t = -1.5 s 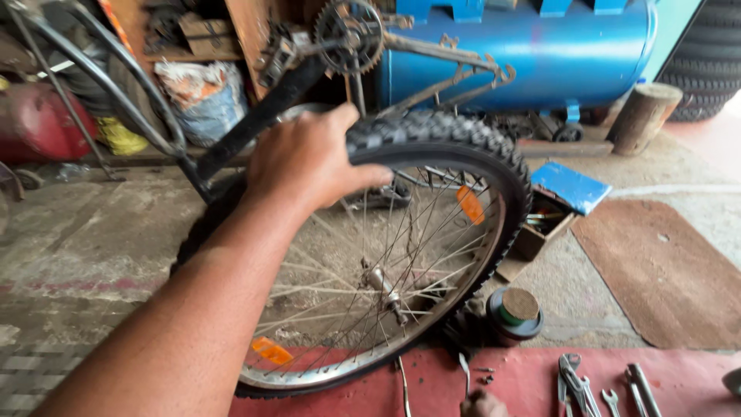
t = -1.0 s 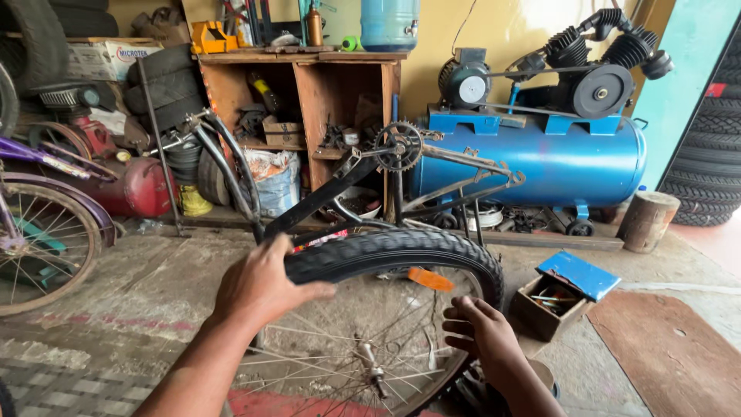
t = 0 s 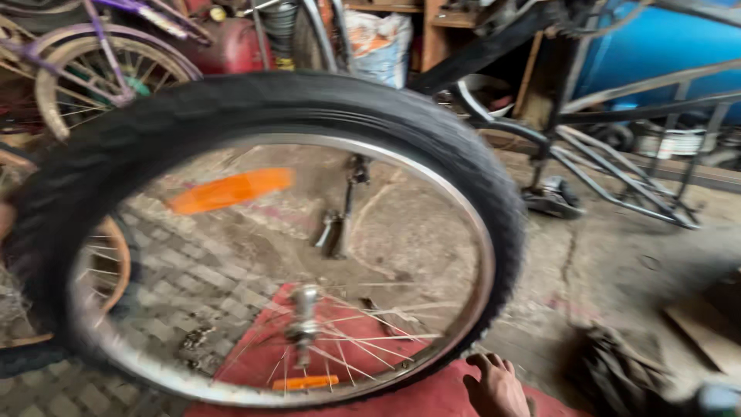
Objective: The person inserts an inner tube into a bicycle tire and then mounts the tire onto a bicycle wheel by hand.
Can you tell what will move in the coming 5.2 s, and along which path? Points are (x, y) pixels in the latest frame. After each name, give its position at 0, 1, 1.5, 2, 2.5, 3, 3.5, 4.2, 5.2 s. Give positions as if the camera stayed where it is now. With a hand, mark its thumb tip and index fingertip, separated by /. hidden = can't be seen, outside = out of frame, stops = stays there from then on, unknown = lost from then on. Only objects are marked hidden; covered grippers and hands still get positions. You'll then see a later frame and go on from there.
bicycle wheel with knobby tire and orange reflectors: (284, 261) (323, 269) (471, 300) (447, 308) (455, 309) (454, 328) (388, 307) (411, 328) (400, 327)
flat metal tire lever: (377, 316) (524, 275) (532, 315) (461, 319) (559, 306) (520, 339) (481, 371) (474, 318) outside
left hand: (94, 210)/(76, 203) (274, 124)/(245, 126) (411, 241)/(388, 182) (408, 255)/(373, 167) (449, 237)/(415, 165) (449, 269)/(423, 201) (349, 243)/(325, 149) (395, 243)/(391, 176) (362, 269)/(357, 194)
right hand: (467, 378)/(468, 355) (514, 283)/(520, 273) (534, 283)/(530, 276) (468, 275)/(465, 265) (507, 243)/(502, 233) (548, 211)/(548, 207) (484, 273)/(484, 276) (440, 243)/(436, 241) (501, 285)/(488, 282)

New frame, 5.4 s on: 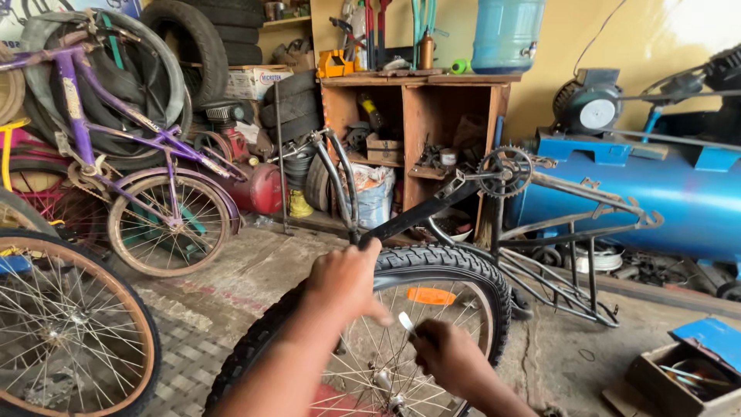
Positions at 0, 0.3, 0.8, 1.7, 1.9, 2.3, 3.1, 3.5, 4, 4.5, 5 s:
bicycle wheel with knobby tire and orange reflectors: (373, 364) (378, 366) (387, 378) (376, 392) (368, 393) (365, 387) (378, 395) (371, 384) (384, 379) stops
flat metal tire lever: (409, 326) (403, 306) (427, 311) (422, 317) (421, 318) (418, 320) hidden hidden hidden hidden hidden
left hand: (378, 317)/(365, 253) (374, 296)/(378, 263) (402, 316)/(409, 273) (383, 333)/(373, 281) (399, 314)/(403, 266) (414, 301)/(378, 276) (421, 330)/(396, 286) (400, 296)/(395, 257) (380, 328)/(376, 280) (389, 320)/(385, 285) (351, 325)/(335, 283)
right hand: (417, 341)/(416, 346) (405, 318)/(402, 324) (435, 319)/(435, 326) (424, 329)/(415, 322) (391, 343)/(389, 351) (419, 337)/(413, 345) (456, 312)/(456, 313) (518, 377)/(507, 388) (414, 298)/(411, 265) (433, 312)/(423, 269) (435, 305)/(438, 258)

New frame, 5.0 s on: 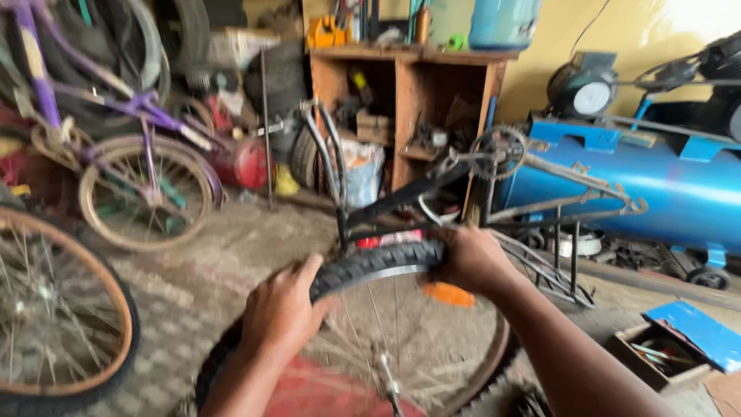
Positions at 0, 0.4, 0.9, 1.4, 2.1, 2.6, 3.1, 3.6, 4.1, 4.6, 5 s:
bicycle wheel with knobby tire and orange reflectors: (373, 353) (359, 349) (373, 299) (367, 326) (437, 340) (461, 314) (456, 304) (444, 305) (415, 316) (348, 326) (325, 322)
small metal valve nut: hidden hidden hidden hidden hidden outside outside outside (531, 285) hidden hidden
left hand: (335, 302)/(319, 258) (311, 303)/(282, 264) (264, 295)/(234, 266) (353, 270)/(320, 241) (488, 263)/(482, 252) (511, 230)/(500, 231) (498, 238)/(487, 225) (480, 242)/(466, 207) (425, 257)/(404, 238) (279, 316)/(250, 293) (331, 269)/(303, 253)
right hand: (423, 283)/(427, 235) (461, 305)/(486, 310) (436, 290)/(438, 298) (368, 352)/(358, 342) outside outside outside outside (536, 288)/(531, 280) (457, 284)/(452, 288) (394, 285)/(391, 284)

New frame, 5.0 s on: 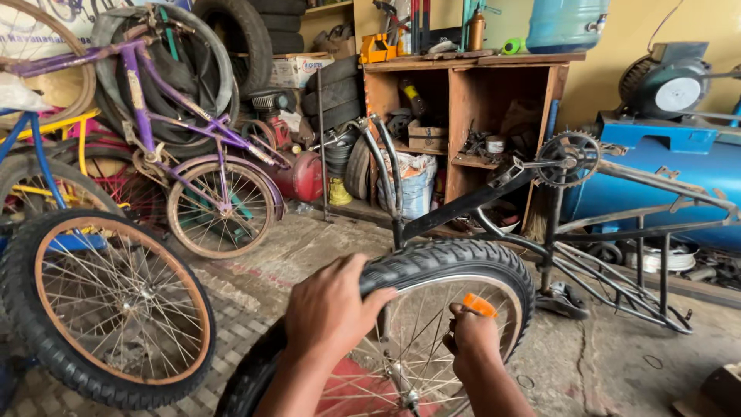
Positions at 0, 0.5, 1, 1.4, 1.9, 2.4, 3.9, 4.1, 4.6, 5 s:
bicycle wheel with knobby tire and orange reflectors: (384, 353) (440, 340) (431, 337) (430, 336) (426, 337) (418, 337) (405, 345) stops
small metal valve nut: hidden hidden hidden (364, 364) (375, 355) (344, 355) (329, 363) (330, 362) (338, 356) (344, 352)
left hand: (390, 295)/(360, 275) (346, 312)/(336, 321) (372, 253)/(381, 297) (355, 252)/(356, 260) (351, 259)/(351, 266) (331, 267)/(339, 302) (327, 273)/(329, 309) (330, 270)/(331, 309) (351, 280)/(326, 285) (362, 292)/(329, 288)
right hand: (456, 309)/(453, 308) (443, 306)/(433, 302) (433, 308)/(427, 300) (380, 365)/(368, 356) (388, 352)/(383, 347) (352, 354)/(349, 355) (329, 371)/(319, 369) (331, 366)/(324, 365) (388, 362)/(392, 351) (355, 358)/(347, 347)

